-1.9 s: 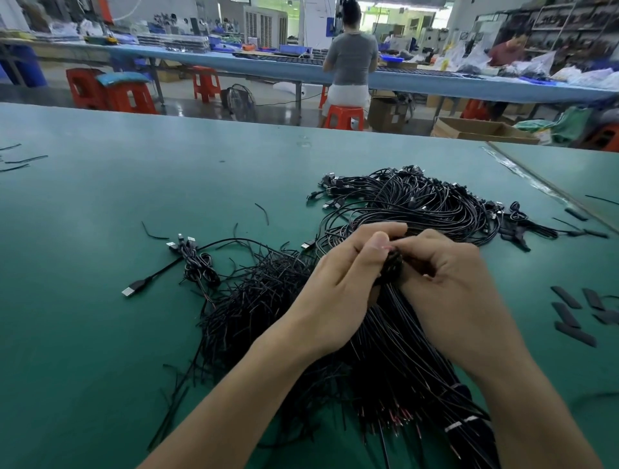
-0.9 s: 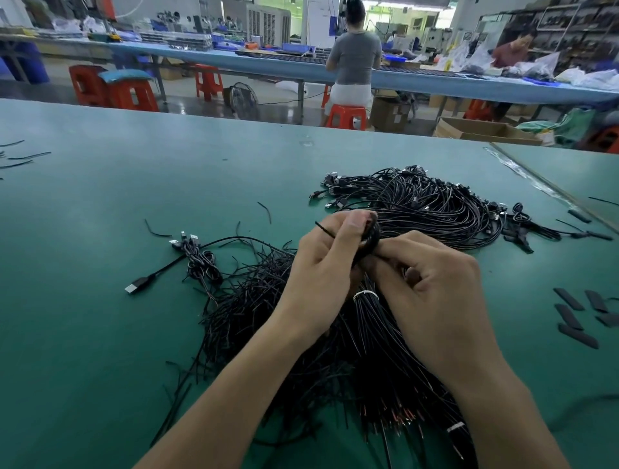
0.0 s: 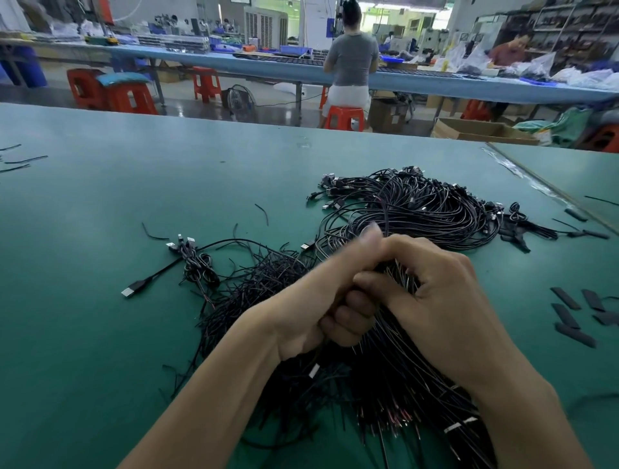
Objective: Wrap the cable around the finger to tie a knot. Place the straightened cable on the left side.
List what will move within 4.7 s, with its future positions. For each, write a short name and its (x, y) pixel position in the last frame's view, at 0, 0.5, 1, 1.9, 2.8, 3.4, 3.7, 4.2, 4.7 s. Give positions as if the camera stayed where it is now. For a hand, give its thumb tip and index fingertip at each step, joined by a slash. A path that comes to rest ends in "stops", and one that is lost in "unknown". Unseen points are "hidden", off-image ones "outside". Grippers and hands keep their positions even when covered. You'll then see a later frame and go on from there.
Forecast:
black USB cable: (379, 263) (362, 289) (370, 243) (392, 256) (389, 266) (374, 252) (380, 259) (376, 243) (373, 245)
left hand: (392, 242)/(363, 286) (377, 326)/(375, 318) (379, 246)/(380, 257) (394, 245)/(393, 248) (399, 266)/(388, 244) (374, 254)/(379, 241) (363, 257)/(390, 251) (383, 263)/(366, 237) (371, 263)/(374, 239)
right hand: (361, 278)/(357, 273) (354, 288)/(347, 278) (380, 241)/(392, 240) (385, 246)/(406, 243) (386, 250)/(399, 247) (381, 253)/(401, 253) (389, 244)/(406, 247) (378, 254)/(394, 252) (372, 261)/(376, 256)

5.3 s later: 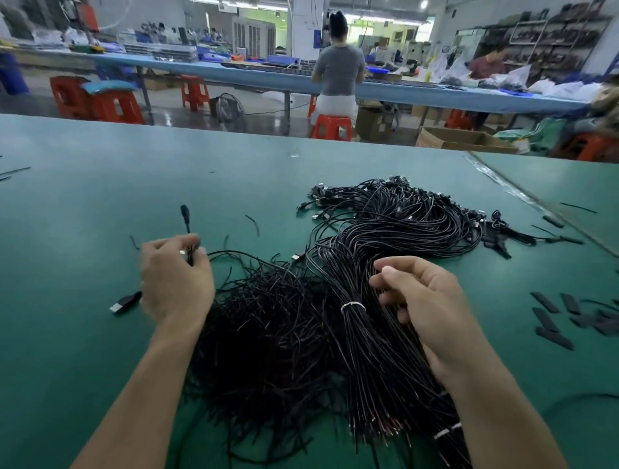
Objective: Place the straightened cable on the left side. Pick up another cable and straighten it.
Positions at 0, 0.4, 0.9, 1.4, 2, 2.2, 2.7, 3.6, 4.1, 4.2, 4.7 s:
black USB cable: (189, 251) (189, 261) (190, 273) stops
black USB cable: hidden hidden hidden hidden hidden hidden hidden (376, 317) (408, 345) (420, 349) (360, 304)
left hand: (198, 247)/(196, 238) (208, 236)/(209, 222) (348, 297)/(346, 295) (344, 292)/(342, 298) (356, 301)/(351, 306) (356, 302)/(352, 308) (355, 304)/(351, 311) (365, 303)/(363, 301) (344, 287)/(346, 297) (346, 287)/(348, 299) (349, 292)/(355, 299)
right hand: (383, 272)/(374, 267) (349, 319)/(360, 315) (356, 317)/(355, 319) (354, 304)/(357, 321) (360, 310)/(368, 318) (364, 310)/(369, 321) (375, 321)/(376, 325) (376, 314)/(374, 339) (406, 342)/(410, 367) (415, 347)/(420, 368) (356, 303)/(355, 295)

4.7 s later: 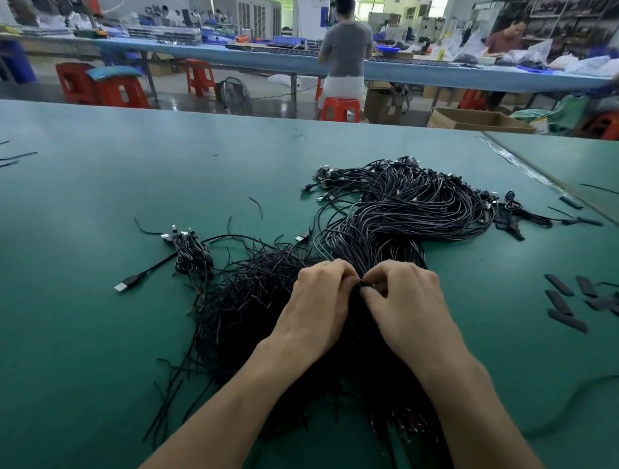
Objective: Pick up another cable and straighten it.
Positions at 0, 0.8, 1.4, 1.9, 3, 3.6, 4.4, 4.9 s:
black USB cable: (364, 284) (366, 289) (402, 304) (360, 288) (364, 293) (360, 293) (377, 295) (364, 307)
right hand: (359, 283)/(359, 275) (371, 290)/(375, 287) (392, 285)/(415, 317) (359, 282)/(368, 296) (362, 287)/(371, 296) (354, 290)/(368, 313) (368, 290)/(386, 309) (359, 305)/(366, 316)

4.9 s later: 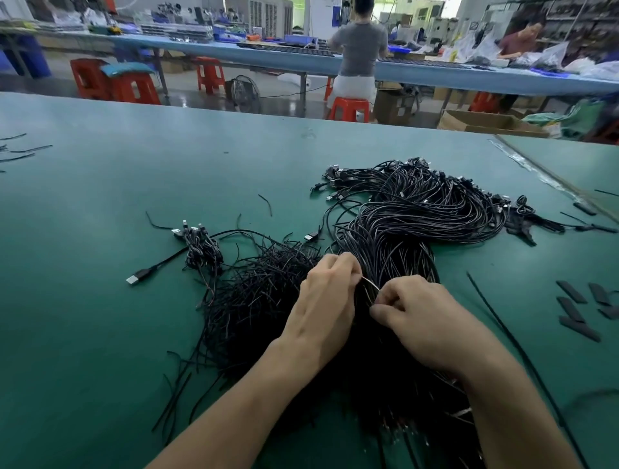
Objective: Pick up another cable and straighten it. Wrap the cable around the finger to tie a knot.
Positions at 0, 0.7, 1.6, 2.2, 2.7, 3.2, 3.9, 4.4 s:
black USB cable: (373, 308) (422, 274) (408, 306) (336, 298) (370, 279) (327, 266) (352, 267) (329, 273)
left hand: (355, 270)/(361, 279) (374, 286)/(372, 271) (456, 338)/(411, 370) (329, 217)/(361, 218) (373, 226)/(389, 315) (323, 198)/(365, 211) (371, 230)/(360, 285) (325, 204)/(361, 216)
right hand: (368, 305)/(375, 316) (422, 270)/(423, 280) (404, 291)/(400, 278) (355, 312)/(382, 336) (367, 265)/(381, 284) (342, 290)/(353, 318) (379, 250)/(378, 262) (329, 303)/(357, 332)

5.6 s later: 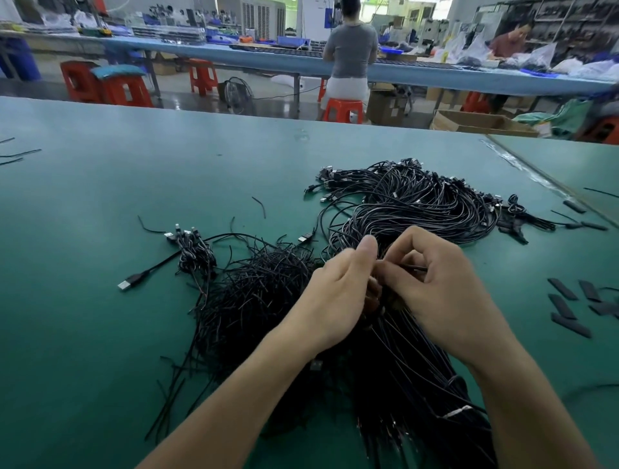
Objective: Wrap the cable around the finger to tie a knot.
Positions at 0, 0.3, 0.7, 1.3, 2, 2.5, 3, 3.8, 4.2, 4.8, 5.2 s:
black USB cable: (379, 280) (389, 265) (373, 273) (295, 218) (288, 209) (309, 209) (345, 205) (348, 226) (353, 267) (357, 282) (350, 271)
black twist tie: hidden hidden hidden hidden hidden hidden (387, 233) (311, 211) hidden hidden hidden
left hand: (378, 230)/(381, 279) (438, 307)/(401, 248) (396, 281)/(384, 278) (304, 214)/(303, 246) (299, 195)/(302, 248) (309, 197)/(309, 245) (340, 196)/(335, 247) (334, 199)/(357, 244) (357, 244)/(360, 293) (389, 306)/(359, 307) (366, 292)/(363, 304)
right hand: (370, 263)/(383, 268) (390, 243)/(404, 250) (377, 248)/(390, 253) (315, 308)/(310, 297) (318, 306)/(308, 301) (307, 305)/(300, 304) (394, 231)/(396, 225) (348, 250)/(340, 244) (362, 253)/(358, 254) (357, 268)/(344, 267) (350, 259)/(340, 248)

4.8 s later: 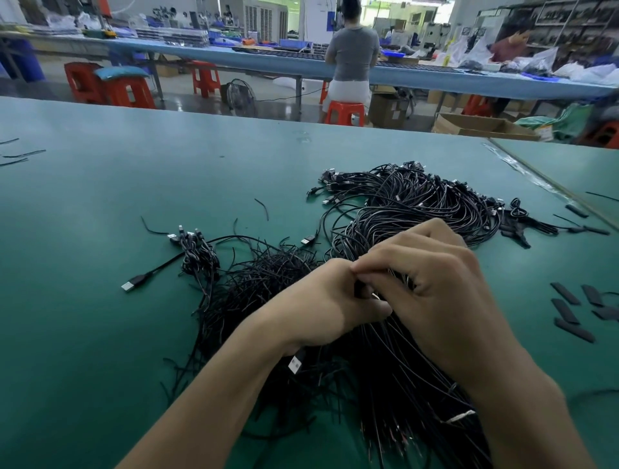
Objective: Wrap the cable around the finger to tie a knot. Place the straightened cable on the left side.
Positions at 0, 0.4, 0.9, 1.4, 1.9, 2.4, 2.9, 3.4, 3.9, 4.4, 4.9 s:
black USB cable: (362, 285) (354, 275) (366, 245) (390, 253) (383, 237) (394, 266) (382, 245) (379, 249) (382, 247) (196, 213) (187, 246)
left hand: (393, 310)/(363, 310) (370, 295)/(367, 307) (380, 279)/(374, 247) (392, 252)/(388, 237) (404, 246)/(385, 221) (372, 264)/(397, 264) (393, 255)/(389, 243) (386, 261)/(384, 247) (374, 253)/(386, 231) (197, 232)/(202, 211) (256, 206)/(264, 202)
right hand: (361, 271)/(349, 270) (355, 263)/(344, 251) (376, 239)/(392, 234) (380, 260)/(389, 245) (392, 235)/(413, 228) (392, 247)/(418, 244) (390, 237)/(413, 233) (377, 254)/(394, 249) (378, 263)/(380, 256) (393, 267)/(384, 272) (362, 322)/(377, 325)

